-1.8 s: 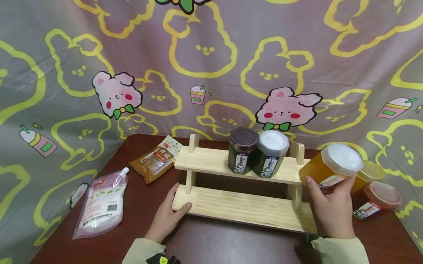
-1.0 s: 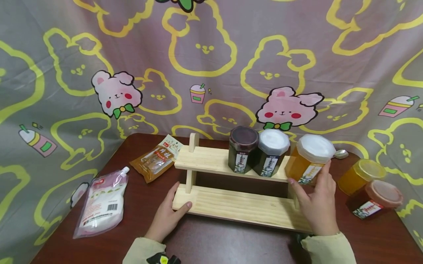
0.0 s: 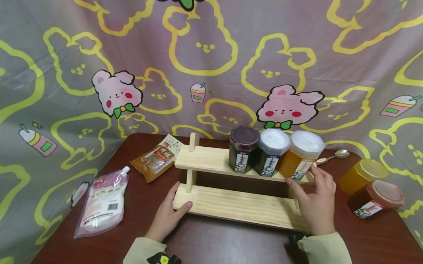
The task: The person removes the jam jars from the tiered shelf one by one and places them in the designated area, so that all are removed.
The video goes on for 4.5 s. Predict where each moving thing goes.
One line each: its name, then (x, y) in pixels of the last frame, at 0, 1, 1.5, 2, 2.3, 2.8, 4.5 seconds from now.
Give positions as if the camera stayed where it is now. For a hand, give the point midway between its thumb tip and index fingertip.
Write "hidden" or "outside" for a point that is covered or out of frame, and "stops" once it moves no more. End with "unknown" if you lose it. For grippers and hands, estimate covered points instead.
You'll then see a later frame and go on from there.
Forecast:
red jam jar with pink lid: (375, 199) (375, 199) (375, 199) (375, 199) (375, 199) (379, 201) (360, 215)
right hand: (298, 173) (316, 176) (350, 172) (388, 181) (400, 190) (386, 198) (352, 204)

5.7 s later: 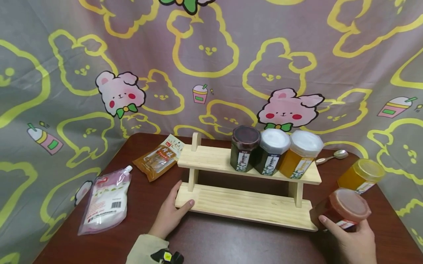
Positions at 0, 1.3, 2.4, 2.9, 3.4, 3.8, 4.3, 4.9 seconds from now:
red jam jar with pink lid: (340, 211) (320, 212) (291, 206) (283, 204) (277, 202) (273, 202) (269, 201) (267, 200)
right hand: (334, 209) (314, 214) (284, 211) (277, 211) (273, 212) (269, 212) stops

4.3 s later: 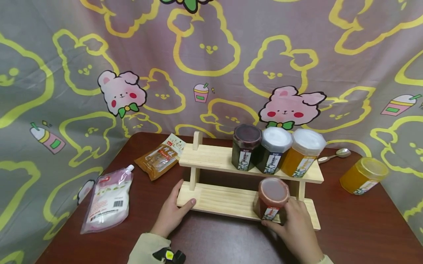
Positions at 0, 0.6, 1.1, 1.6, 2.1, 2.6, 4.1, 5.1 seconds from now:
yellow jam jar with yellow lid: (364, 176) (364, 176) (364, 176) (364, 176) (364, 176) (364, 176) (364, 175) (356, 185)
right hand: (268, 210) (268, 212) (296, 203) (318, 200) (327, 198) (344, 193) (360, 178) (353, 188)

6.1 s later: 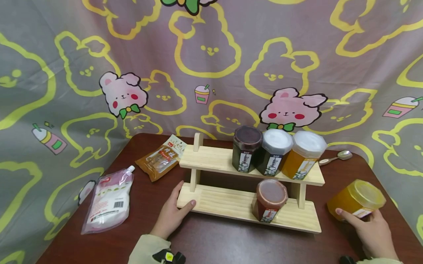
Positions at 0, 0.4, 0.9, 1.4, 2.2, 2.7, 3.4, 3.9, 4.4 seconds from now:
yellow jam jar with yellow lid: (356, 201) (358, 207) (353, 211) (340, 214) (314, 212) (305, 211) (299, 207) stops
right hand: (349, 201) (348, 207) (342, 213) (328, 215) (310, 216) (303, 218) (294, 213) stops

